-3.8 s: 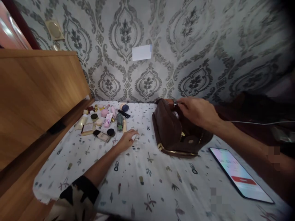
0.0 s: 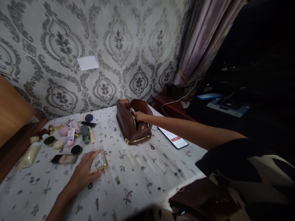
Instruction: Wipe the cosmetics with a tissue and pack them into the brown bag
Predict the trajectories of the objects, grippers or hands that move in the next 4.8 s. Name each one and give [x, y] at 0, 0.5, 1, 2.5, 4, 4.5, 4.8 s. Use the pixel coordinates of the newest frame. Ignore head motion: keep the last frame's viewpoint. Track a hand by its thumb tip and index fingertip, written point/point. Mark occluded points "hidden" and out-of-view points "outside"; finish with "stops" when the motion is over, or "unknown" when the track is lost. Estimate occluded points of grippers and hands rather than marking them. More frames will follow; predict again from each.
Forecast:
white tissue: [96, 163] [91, 161] [115, 157] hidden [99, 152] [94, 146] [95, 147]
square gold compact: [100, 161] [99, 156] [119, 150] [115, 147] [110, 152] [106, 155] [108, 153]
left hand: [98, 168]/[100, 151] [99, 162]/[97, 146] [120, 159]/[116, 140] [110, 149]/[113, 138] [107, 146]/[107, 140] [100, 140]/[101, 139] [100, 140]/[104, 141]

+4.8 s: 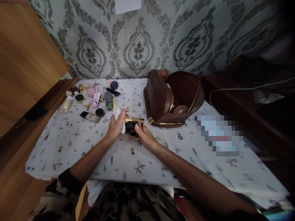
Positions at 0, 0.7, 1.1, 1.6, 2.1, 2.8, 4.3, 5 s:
white tissue: [118, 115] [119, 115] [119, 112] [118, 112] [122, 114] [140, 133] [119, 115] [124, 115]
square gold compact: [133, 126] [133, 130] [133, 120] [130, 127] [132, 122] [129, 116] [126, 126] [123, 133]
left hand: [124, 110]/[128, 112] [125, 111]/[127, 112] [121, 110]/[127, 108] [119, 108]/[126, 106] [125, 112]/[125, 104] [141, 132]/[146, 119] [124, 111]/[129, 107] [126, 115]/[131, 114]
right hand: [134, 124]/[126, 128] [135, 119]/[128, 127] [138, 117]/[134, 115] [128, 134]/[128, 125] [138, 119]/[130, 118] [136, 118]/[133, 120] [133, 126]/[130, 121] [129, 131]/[126, 126]

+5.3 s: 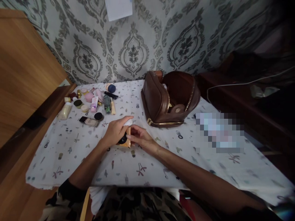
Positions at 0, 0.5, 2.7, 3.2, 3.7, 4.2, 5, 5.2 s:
white tissue: [129, 123] [141, 132] [143, 137] [137, 127] [125, 125] [131, 126] [137, 128] [138, 129]
square gold compact: [124, 140] [120, 124] [130, 119] [132, 131] [135, 119] [155, 100] [170, 84] [169, 86]
left hand: [126, 124]/[134, 118] [139, 133]/[149, 123] [137, 138]/[146, 132] [129, 128]/[134, 123] [126, 124]/[130, 119] [126, 125]/[129, 122] [130, 128]/[134, 126] [130, 129]/[135, 127]
right hand: [126, 136]/[126, 132] [130, 136]/[131, 127] [135, 120]/[131, 127] [135, 122]/[130, 129] [141, 115]/[131, 121] [160, 102]/[149, 101] [176, 83]/[171, 81] [175, 85]/[170, 84]

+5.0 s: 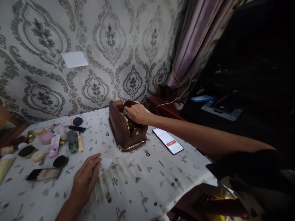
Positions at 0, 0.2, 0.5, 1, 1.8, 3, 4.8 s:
white tissue: [105, 163] [106, 163] [107, 164] [110, 166] stops
left hand: [97, 166]/[101, 162] [98, 166]/[102, 162] [100, 166]/[104, 163] [102, 168]/[107, 164] [105, 168]/[108, 164] stops

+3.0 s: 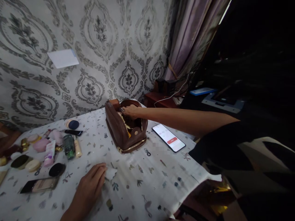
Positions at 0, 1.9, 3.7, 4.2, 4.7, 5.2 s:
white tissue: [111, 174] [111, 172] [56, 166] [38, 176] [38, 193] [83, 173]
foundation bottle with black cap: [40, 185] [40, 185] [40, 185] [55, 178] [56, 180] [94, 163]
left hand: [104, 174]/[107, 169] [104, 174]/[108, 169] [47, 170]/[54, 165] [39, 180]/[46, 172] [47, 195]/[43, 187] [87, 174]/[85, 163]
right hand: [130, 116]/[123, 114] [132, 127]/[126, 124] [130, 116]/[128, 118] [98, 178]/[93, 181] [70, 205]/[68, 203] [86, 172]/[84, 167]

